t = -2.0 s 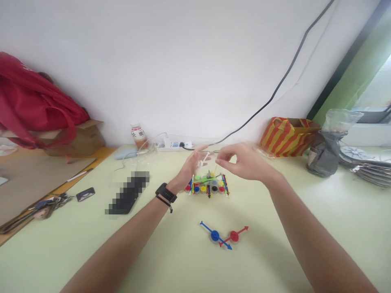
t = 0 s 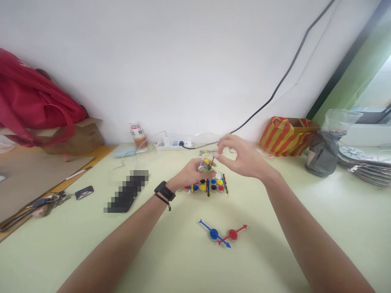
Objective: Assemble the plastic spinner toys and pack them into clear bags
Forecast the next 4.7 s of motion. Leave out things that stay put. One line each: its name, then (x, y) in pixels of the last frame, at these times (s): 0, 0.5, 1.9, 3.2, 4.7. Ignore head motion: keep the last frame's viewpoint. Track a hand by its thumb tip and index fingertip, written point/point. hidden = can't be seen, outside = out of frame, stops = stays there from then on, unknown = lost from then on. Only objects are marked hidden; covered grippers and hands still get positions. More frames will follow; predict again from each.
clear plastic bag of spinners: (207, 161) (216, 176) (216, 169) (213, 192) (209, 192)
red arrow spinner: (233, 234) (233, 234) (233, 234) (233, 234) (219, 182)
yellow arrow spinner: (207, 161) (218, 174) (217, 162) (211, 192) (209, 193)
left hand: (218, 178)/(217, 170) (224, 191)/(221, 185) (225, 180)/(222, 172) (224, 203)/(224, 192) (220, 201)/(220, 198)
right hand: (217, 154)/(220, 156) (223, 161)/(221, 163) (227, 148)/(228, 152) (240, 206)/(232, 201) (225, 174)/(224, 180)

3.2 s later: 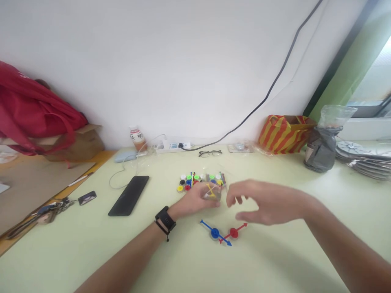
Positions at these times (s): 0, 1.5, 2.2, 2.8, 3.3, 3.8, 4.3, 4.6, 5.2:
clear plastic bag of spinners: (213, 192) (209, 192) (212, 188) (214, 191) (212, 191) (209, 193) (215, 200) (217, 210) (215, 204)
blue arrow spinner: (214, 233) (214, 233) (195, 225) (208, 191) (219, 163) (201, 199) (204, 203) (209, 210) (207, 207)
red arrow spinner: (234, 233) (218, 182) hidden hidden hidden hidden (226, 207) (229, 215) (225, 209)
left hand: (224, 202)/(224, 192) (220, 201)/(220, 197) (218, 204)/(219, 194) (220, 206)/(220, 192) (221, 203)/(220, 192) (220, 201)/(219, 191) (224, 207)/(228, 199) (214, 190)/(220, 184) (210, 188)/(210, 182)
right hand: (239, 205)/(231, 200) (224, 174)/(222, 180) (207, 228)/(207, 231) (199, 255)/(192, 261) (224, 158)/(223, 161) (205, 180)/(209, 190) (226, 158)/(224, 155) (227, 188)/(227, 167) (226, 185)/(226, 179)

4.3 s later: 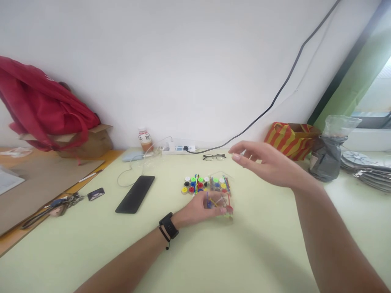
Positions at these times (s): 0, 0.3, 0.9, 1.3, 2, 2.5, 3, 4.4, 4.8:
clear plastic bag of spinners: (219, 202) (220, 211) (219, 205) (220, 207) (220, 218) (217, 216) (217, 211) (216, 207) (218, 208)
blue arrow spinner: (210, 203) (213, 210) (210, 207) (213, 206) (214, 215) (209, 222) (210, 212) (211, 211) (213, 211)
red arrow spinner: (229, 209) (232, 217) (229, 211) (232, 214) (231, 222) (228, 221) (228, 216) (226, 212) (229, 214)
left hand: (228, 209)/(232, 201) (218, 192)/(224, 187) (214, 190)/(214, 185) (214, 192)/(214, 191) (220, 203)/(216, 201) (220, 194)/(220, 198) (218, 189)/(217, 197) (214, 188)/(215, 187) (210, 186)/(211, 184)
right hand: (232, 161)/(230, 159) (231, 190)/(231, 170) (230, 188)/(231, 182) (228, 189)/(227, 187) (226, 191)/(226, 191) (221, 201)/(221, 190) (224, 196)/(225, 191) (229, 185)/(228, 187) (232, 187)/(228, 186)

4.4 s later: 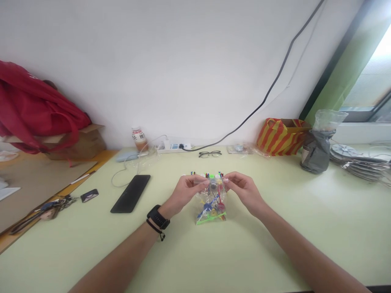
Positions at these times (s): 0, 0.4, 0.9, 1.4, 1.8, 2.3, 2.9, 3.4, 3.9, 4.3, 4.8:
left hand: (210, 184)/(211, 183) (206, 183)/(207, 181) (207, 183)/(204, 177) (208, 185)/(208, 180) (207, 184)/(207, 183) (206, 184)/(207, 181) (208, 186)/(207, 181) (211, 187)/(211, 184) (209, 186)/(208, 183) (210, 187)/(210, 185) (209, 188)/(209, 187)
right hand: (224, 181)/(223, 183) (227, 182)/(223, 182) (226, 182)/(228, 178) (223, 182)/(222, 187) (224, 183)/(222, 183) (226, 182)/(222, 181) (222, 184)/(221, 183) (221, 185)/(219, 185) (224, 186)/(219, 184) (221, 187)/(220, 187) (220, 187)/(219, 189)

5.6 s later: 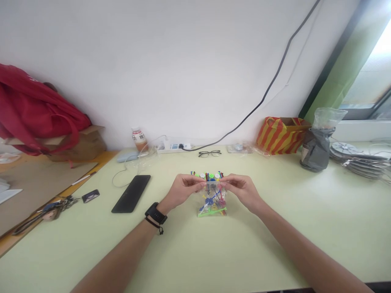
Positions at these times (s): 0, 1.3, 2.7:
left hand: (206, 186)/(207, 184) (209, 187)/(209, 188) (211, 189)/(210, 193)

